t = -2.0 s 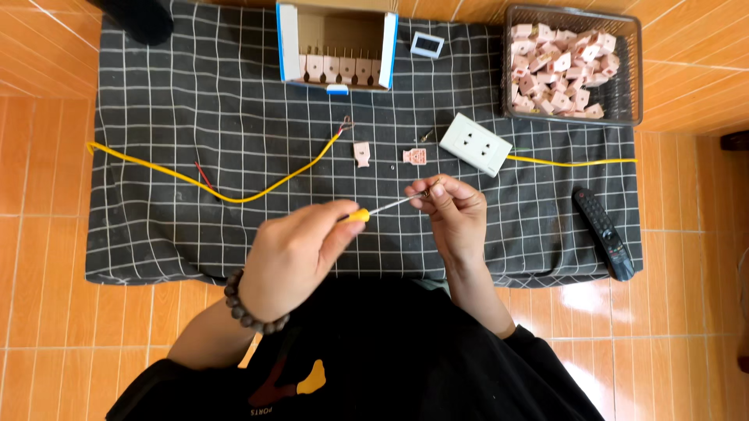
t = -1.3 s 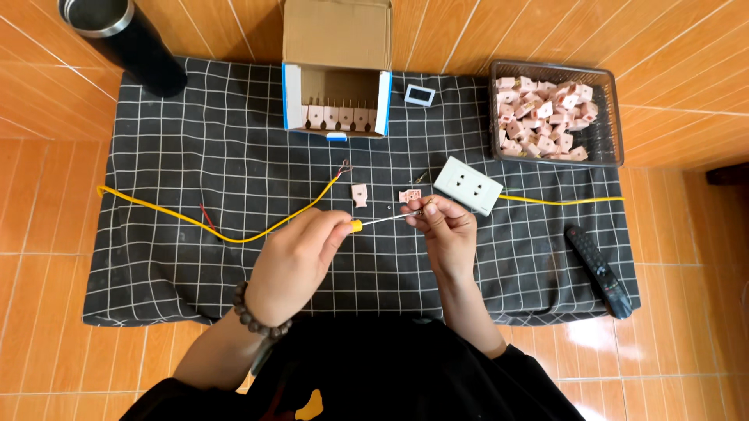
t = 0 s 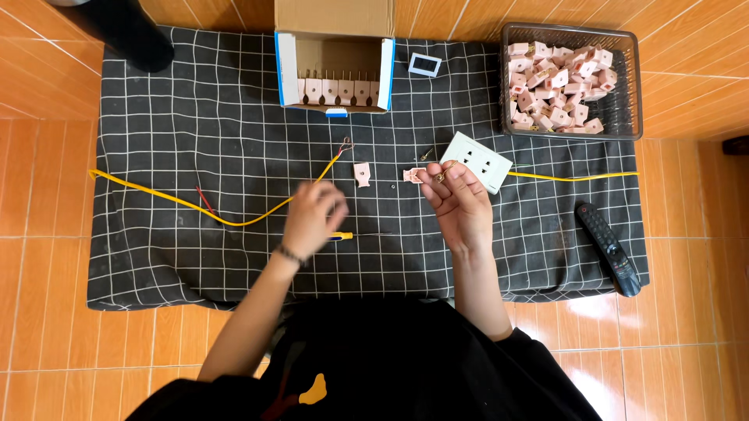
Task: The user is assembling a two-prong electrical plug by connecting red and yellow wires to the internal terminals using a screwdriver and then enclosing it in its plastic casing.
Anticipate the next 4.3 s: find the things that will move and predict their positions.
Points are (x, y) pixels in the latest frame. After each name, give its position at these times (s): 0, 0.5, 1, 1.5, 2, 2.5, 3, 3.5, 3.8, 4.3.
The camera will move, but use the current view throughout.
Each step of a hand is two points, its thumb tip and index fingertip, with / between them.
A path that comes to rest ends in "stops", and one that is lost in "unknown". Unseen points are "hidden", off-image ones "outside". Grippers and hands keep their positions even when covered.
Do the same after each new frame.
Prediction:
yellow electrical cable: (226, 222) (228, 219) (224, 230) (218, 237) (221, 237) (223, 227) (222, 232) (251, 248) (248, 250) (245, 261)
brass plug prong: (441, 174) (428, 187) (391, 211) (384, 217) (381, 214) (389, 214) (417, 208) (439, 202) (439, 204) (442, 212)
left hand: (344, 205)/(343, 199) (343, 173)/(343, 166) (367, 195)/(370, 191) (367, 203)/(363, 202) (371, 208)/(361, 208) (357, 220)/(358, 207) (366, 205)/(368, 202) (407, 235)/(407, 226) (399, 235)/(393, 224) (400, 236)/(400, 235)
right hand: (452, 170)/(444, 165) (439, 184)/(433, 181) (396, 209)/(391, 209) (384, 216)/(379, 214) (382, 215)/(380, 212) (393, 211)/(389, 207) (425, 204)/(417, 197) (449, 199)/(442, 189) (452, 205)/(449, 194) (451, 216)/(452, 211)

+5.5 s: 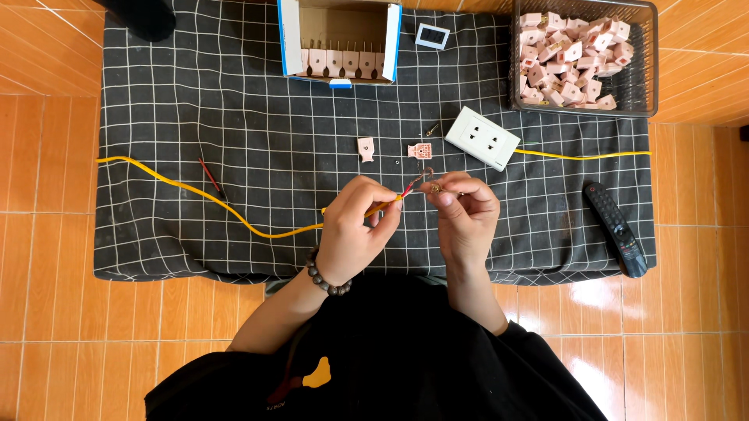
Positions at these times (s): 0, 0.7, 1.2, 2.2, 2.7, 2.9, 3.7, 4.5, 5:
yellow-handled screwdriver: (325, 210) (325, 210) (325, 210) (325, 210) (339, 212) (305, 207) (310, 265) (302, 294) (291, 316)
yellow electrical cable: (242, 219) (235, 220) (231, 231) (230, 225) stops
brass plug prong: (442, 191) (419, 221) (416, 225) (423, 205) (424, 206) (428, 208) (421, 218) stops
left hand: (396, 202)/(396, 198) (412, 212)/(414, 211) (407, 216)/(409, 224) (350, 162)/(346, 149) (338, 210)/(336, 201) (307, 195)/(314, 180) (324, 235)/(333, 225) (324, 240)/(331, 233) (334, 240)/(339, 236)
right hand: (442, 192)/(447, 188) (411, 227)/(427, 223) (415, 229)/(424, 227) (424, 204)/(432, 204) (424, 204)/(432, 203) (428, 206)/(436, 205) (417, 218)/(427, 216) (414, 222)/(424, 220) (412, 222)/(421, 222)

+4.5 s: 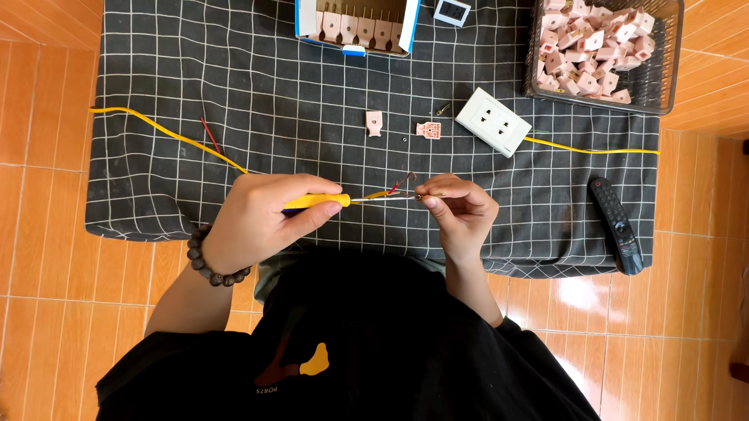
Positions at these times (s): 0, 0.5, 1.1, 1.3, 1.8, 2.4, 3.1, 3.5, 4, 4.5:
yellow-handled screwdriver: (343, 200) (344, 203) (354, 203) (353, 210) (340, 215) (324, 211) (304, 150) (321, 140) (320, 147) (320, 147)
yellow electrical cable: (239, 167) (239, 167) (239, 167) (239, 167) (239, 167) (239, 167) (239, 167) (239, 167) (265, 162) (292, 155)
brass plug prong: (428, 195) (425, 195) (427, 198) (426, 197) (420, 199) (403, 201) (413, 186) (427, 186) (424, 174) (425, 184)
left hand: (333, 201)/(341, 195) (345, 199)/(350, 196) (366, 204)/(378, 169) (362, 211)/(399, 209) (376, 221)/(355, 214) (333, 209)/(352, 206) (299, 151)/(301, 139) (321, 146)/(323, 134) (393, 166)/(400, 165) (411, 177)/(412, 171)
right hand: (423, 196)/(433, 195) (420, 196)/(429, 197) (426, 199)/(433, 197) (424, 200)/(433, 198) (416, 201)/(425, 200) (398, 203)/(408, 201) (416, 180)/(421, 181) (432, 179)/(434, 177) (432, 164)/(431, 161) (434, 180)/(438, 179)

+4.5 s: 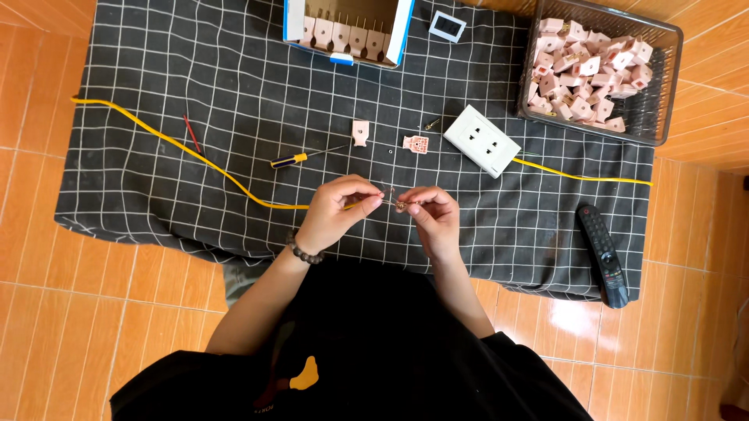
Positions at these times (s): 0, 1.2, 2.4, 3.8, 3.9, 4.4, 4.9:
yellow-handled screwdriver: (302, 157) (302, 157) (302, 157) (302, 157) (302, 157) (299, 162) (306, 198)
yellow electrical cable: (232, 179) (216, 180) (216, 170) (216, 190) stops
brass plug prong: (431, 124) (431, 124) (426, 124) (398, 194) (398, 199) (434, 194) (439, 215)
left hand: (381, 200)/(383, 194) (376, 200)/(377, 194) (385, 184)/(381, 183) (390, 197)/(395, 196) (391, 200)/(395, 200) (284, 172)/(294, 154) (304, 211)/(310, 191)
right hand: (409, 204)/(413, 202) (399, 210)/(398, 209) (428, 129)/(429, 125) (400, 196)/(400, 187) (402, 200)/(400, 192) (442, 196)/(438, 187) (447, 216)/(444, 205)

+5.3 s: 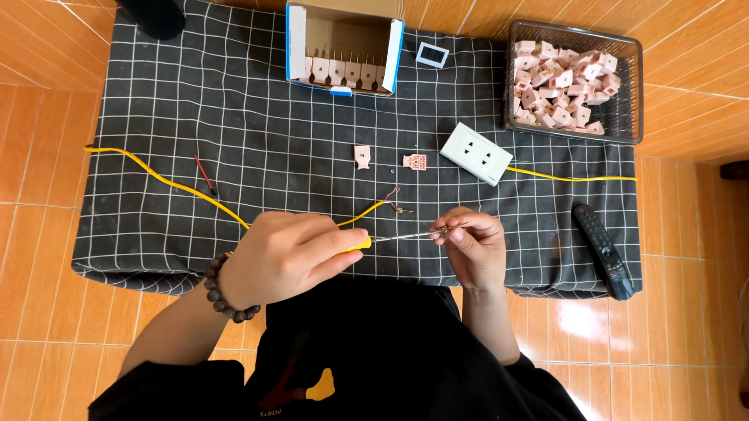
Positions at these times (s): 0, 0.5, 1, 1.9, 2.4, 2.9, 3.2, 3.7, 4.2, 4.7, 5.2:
yellow-handled screwdriver: (364, 242) (375, 224) (379, 212) (349, 193) (358, 186) (382, 194) (371, 195) (316, 180) stops
yellow electrical cable: (236, 218) (236, 218) (236, 218) (236, 218) (236, 218) (236, 218) (236, 218) (236, 218) (244, 211) (250, 199) (255, 186)
brass plug prong: (448, 229) (441, 222) (439, 211) (418, 201) (422, 201) (438, 204) (432, 198) (446, 185) (444, 179) (434, 186) (422, 201)
left hand: (351, 250)/(363, 240) (361, 237)/(371, 231) (369, 212)/(370, 210) (346, 206)/(362, 192) (350, 197)/(354, 188) (370, 197)/(374, 194) (361, 193)/(364, 193) (315, 191)/(317, 181) (386, 197)/(383, 193) (396, 193)/(397, 192) (398, 197)/(407, 196)
right hand: (452, 232)/(451, 224) (446, 225)/(445, 220) (442, 213)/(443, 209) (421, 203)/(422, 200) (424, 203)/(425, 202) (440, 206)/(441, 203) (433, 200)/(434, 198) (450, 186)/(451, 186) (446, 180)/(448, 180) (440, 184)/(437, 180) (426, 201)/(421, 197)

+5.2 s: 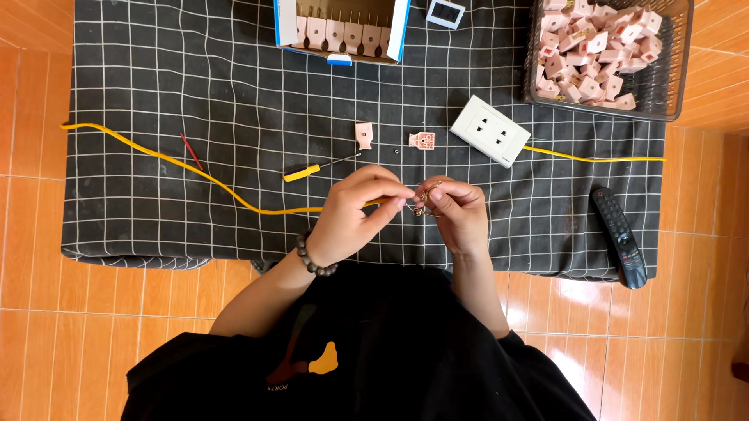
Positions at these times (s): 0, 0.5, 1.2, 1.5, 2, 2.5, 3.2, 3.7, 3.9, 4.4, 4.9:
yellow electrical cable: (235, 196) (234, 213) (226, 234) (230, 223) (237, 214) (237, 218) (243, 203) (252, 198) stops
brass plug prong: (428, 192) (427, 204) (423, 210) (423, 212) (423, 211) (421, 210) (429, 193) (431, 193) (429, 191) (423, 193) (421, 208)
left hand: (402, 196)/(412, 196) (403, 205)/(413, 211) (398, 208)/(407, 219) (403, 209)/(411, 220) (404, 204)/(410, 218) (399, 203)/(405, 215) (418, 200)/(418, 198) (420, 196)/(419, 201) (422, 197)/(422, 201) (416, 204)/(417, 210) (414, 216)/(411, 217)
right hand: (432, 191)/(428, 187) (425, 208)/(422, 201) (424, 210)/(421, 204) (421, 212)/(417, 207) (427, 207)/(417, 203) (424, 208)/(419, 200) (433, 193)/(433, 192) (428, 198)/(431, 195) (430, 194)/(432, 194) (422, 197)/(422, 201) (416, 215)/(429, 209)

